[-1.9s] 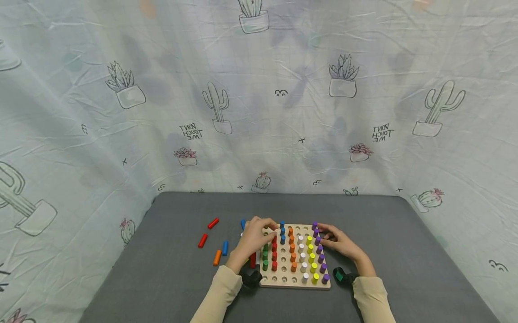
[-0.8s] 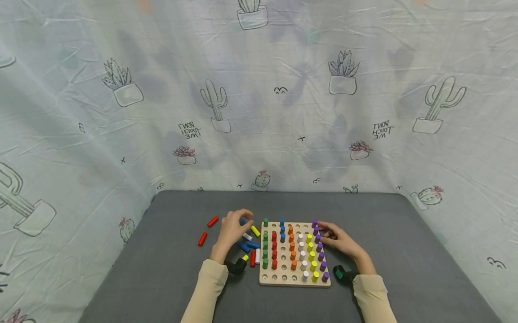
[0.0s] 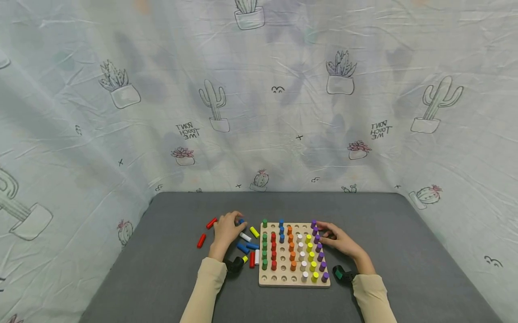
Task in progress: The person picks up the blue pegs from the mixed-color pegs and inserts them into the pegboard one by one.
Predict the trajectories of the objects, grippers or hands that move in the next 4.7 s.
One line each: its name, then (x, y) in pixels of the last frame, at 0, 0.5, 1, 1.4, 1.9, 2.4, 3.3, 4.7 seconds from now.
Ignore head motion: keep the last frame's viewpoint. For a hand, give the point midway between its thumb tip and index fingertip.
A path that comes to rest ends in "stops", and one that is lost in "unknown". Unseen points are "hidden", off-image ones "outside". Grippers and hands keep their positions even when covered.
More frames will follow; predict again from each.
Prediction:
blue peg: (241, 222) (241, 222) (242, 221) (242, 220) (244, 219) (248, 219) (253, 219) (266, 221)
left hand: (242, 222) (242, 223) (241, 223) (241, 223) (243, 220) (246, 220) (252, 218) (265, 221)

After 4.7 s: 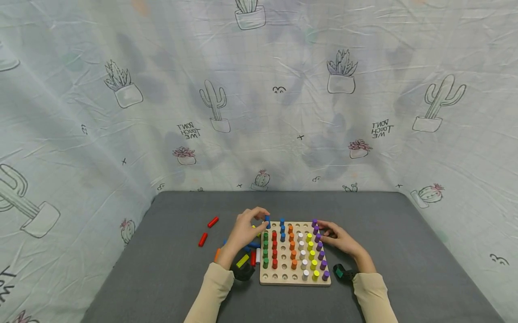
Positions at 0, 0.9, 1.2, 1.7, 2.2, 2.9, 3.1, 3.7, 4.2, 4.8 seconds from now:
blue peg: (268, 221) (276, 227) (278, 230) (282, 235) (283, 242) stops
left hand: (266, 221) (276, 227) (279, 230) (282, 236) (284, 243) (284, 245) (284, 245) (284, 246) (282, 243) (267, 234)

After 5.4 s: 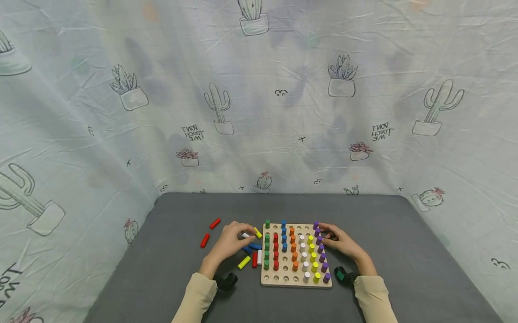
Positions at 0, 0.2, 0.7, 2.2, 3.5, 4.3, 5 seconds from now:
blue peg: hidden hidden hidden (230, 247) (240, 239) (256, 235) (266, 238)
left hand: (253, 239) (250, 240) (240, 242) (229, 247) (238, 239) (254, 236) (264, 237)

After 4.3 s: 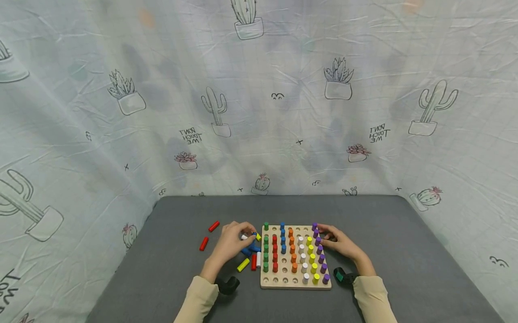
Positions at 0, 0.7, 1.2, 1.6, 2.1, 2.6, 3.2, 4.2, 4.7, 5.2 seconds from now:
blue peg: (255, 237) (264, 240) (269, 239) (273, 240) (278, 244) (281, 248) (284, 253) (284, 258) stops
left hand: (253, 238) (263, 239) (269, 236) (273, 237) (279, 242) (281, 246) (283, 249) (284, 257) stops

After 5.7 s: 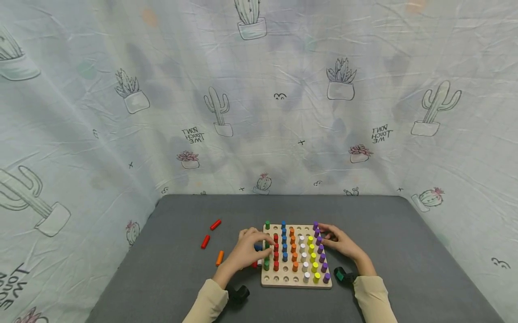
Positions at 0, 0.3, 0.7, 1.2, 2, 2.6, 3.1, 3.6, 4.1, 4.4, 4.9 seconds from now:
left hand: (271, 250) (264, 247) (257, 245) (250, 248) (245, 250) (248, 250) (243, 249) (242, 247) (240, 247) (239, 246) (242, 242)

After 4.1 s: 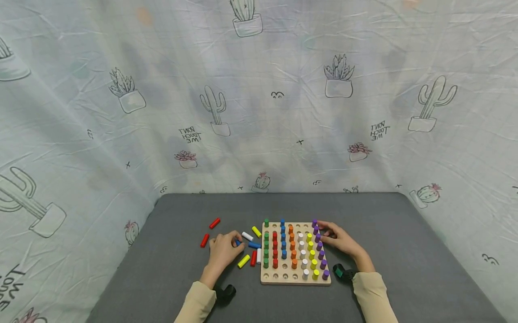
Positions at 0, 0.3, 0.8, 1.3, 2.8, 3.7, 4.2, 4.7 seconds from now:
blue peg: (238, 242) (238, 242) (240, 237) (245, 235) (263, 235) (272, 240) (277, 244) (281, 251)
left hand: (239, 245) (238, 245) (241, 240) (245, 238) (264, 237) (272, 240) (277, 244) (281, 252)

